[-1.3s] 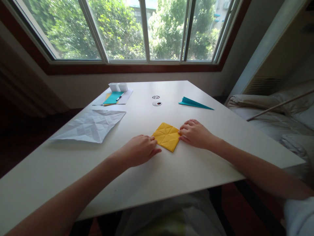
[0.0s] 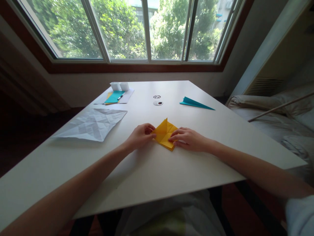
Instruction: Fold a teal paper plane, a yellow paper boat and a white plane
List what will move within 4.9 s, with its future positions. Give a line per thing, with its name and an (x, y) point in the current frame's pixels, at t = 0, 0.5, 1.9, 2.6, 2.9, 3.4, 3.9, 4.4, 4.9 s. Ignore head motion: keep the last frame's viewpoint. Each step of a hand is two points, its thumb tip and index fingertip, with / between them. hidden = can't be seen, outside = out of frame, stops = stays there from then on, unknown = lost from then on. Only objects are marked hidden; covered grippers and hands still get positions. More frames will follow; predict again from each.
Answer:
yellow folded paper: (166, 134) (167, 132) (168, 140) stops
left hand: (158, 135)/(156, 131) (156, 129)/(153, 124) (154, 146)/(156, 142) (156, 147)/(155, 145) (157, 147)/(155, 145) (155, 137)/(160, 130) (158, 142)/(169, 141) (151, 141)/(160, 145) (143, 141)/(150, 146)
right hand: (175, 142)/(168, 140) (177, 129)/(174, 122) (183, 146)/(179, 138) (181, 146)/(179, 139) (180, 139)/(179, 139) (179, 134)/(175, 132) (177, 140)/(168, 141) (184, 138)/(179, 142) (188, 137)/(184, 141)

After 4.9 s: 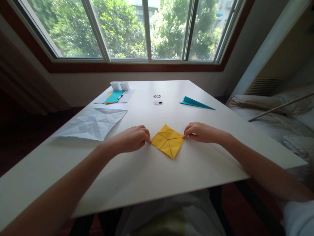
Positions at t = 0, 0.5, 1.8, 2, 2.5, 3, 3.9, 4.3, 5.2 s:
left hand: (143, 140)/(151, 146) (155, 134)/(157, 136) (161, 145)/(168, 136) (162, 145)/(167, 136) (162, 144)/(172, 138) (163, 145)/(172, 139) (166, 140)/(170, 135) (166, 141)/(171, 137) (165, 140)/(171, 139)
right hand: (188, 136)/(184, 141) (187, 137)/(185, 141) (178, 133)/(176, 135) (178, 132)/(176, 134) (181, 128)/(176, 127) (178, 139)/(171, 139) (177, 139)/(169, 139) (179, 141)/(174, 141) (177, 137)/(170, 133)

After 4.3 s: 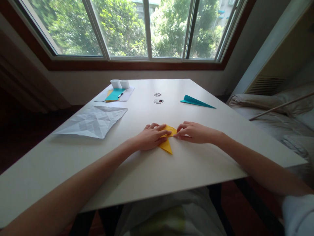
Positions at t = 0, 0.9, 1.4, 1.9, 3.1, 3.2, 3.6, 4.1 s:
yellow folded paper: (167, 138) (167, 138) (166, 138) (164, 136) (163, 134) (163, 134) (162, 133) (167, 126)
right hand: (179, 139)/(174, 138) (177, 134)/(171, 131) (175, 131)/(171, 131) (178, 133)/(175, 134) (176, 138)/(173, 132) (175, 139)/(172, 132) (175, 135)/(171, 133) (179, 123)/(176, 125)

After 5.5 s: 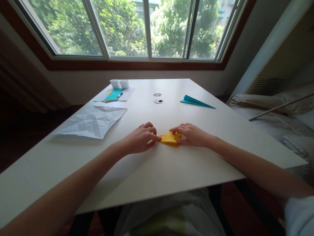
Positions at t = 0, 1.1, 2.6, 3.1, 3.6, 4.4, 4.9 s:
yellow folded paper: (170, 139) (172, 139) (167, 136) (161, 140) (161, 127) (168, 127) (166, 128)
left hand: (155, 142)/(162, 142) (166, 149)/(171, 140) (160, 137)/(159, 137) (163, 137)/(161, 133) (162, 128)/(157, 128) (168, 127)/(168, 122) (169, 129)/(166, 121)
right hand: (175, 143)/(170, 133) (183, 145)/(175, 148) (177, 153)/(173, 146) (175, 153)/(169, 149) (171, 141)/(163, 136) (169, 135)/(167, 122) (169, 135)/(166, 122)

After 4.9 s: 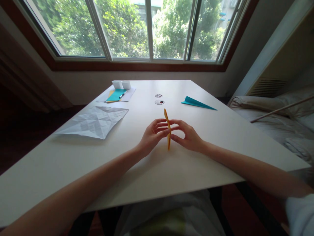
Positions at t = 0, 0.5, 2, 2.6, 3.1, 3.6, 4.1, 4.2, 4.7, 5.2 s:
yellow folded paper: (168, 129) (169, 130) (173, 132) (168, 133) (170, 140) (172, 141) (171, 140) (171, 140) (168, 138) (172, 136)
left hand: (171, 130)/(168, 122) (172, 131)/(168, 123) (164, 132)/(167, 125) (158, 127)/(163, 128) (163, 137)/(165, 137) (169, 142)/(169, 129) (172, 150)/(169, 128) (172, 150)/(169, 128) (163, 138)/(164, 130) (166, 150)/(168, 151)
right hand: (171, 136)/(168, 123) (172, 136)/(167, 123) (178, 128)/(174, 122) (178, 127)/(173, 128) (174, 142)/(171, 136) (175, 134)/(171, 134) (175, 150)/(169, 131) (174, 150)/(168, 131) (178, 143)/(172, 144) (179, 134)/(175, 132)

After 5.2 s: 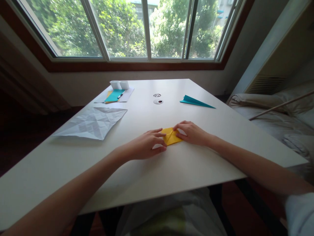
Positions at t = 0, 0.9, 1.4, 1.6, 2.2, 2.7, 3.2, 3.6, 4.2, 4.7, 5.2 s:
left hand: (165, 149)/(167, 150) (168, 144)/(165, 131) (162, 138)/(163, 132) (161, 137)/(163, 132) (164, 146)/(165, 141) (163, 138)/(164, 141) (163, 136)/(165, 139) (163, 140)/(163, 132) (159, 141)/(164, 143) (159, 145)/(167, 144) (167, 155)/(174, 147)
right hand: (177, 134)/(173, 132) (172, 144)/(168, 132) (173, 139)/(171, 131) (174, 139)/(173, 131) (177, 145)/(172, 138) (177, 137)/(173, 139) (176, 133)/(174, 137) (175, 138)/(171, 131) (177, 137)/(174, 139) (178, 142)/(174, 143) (177, 142)/(171, 140)

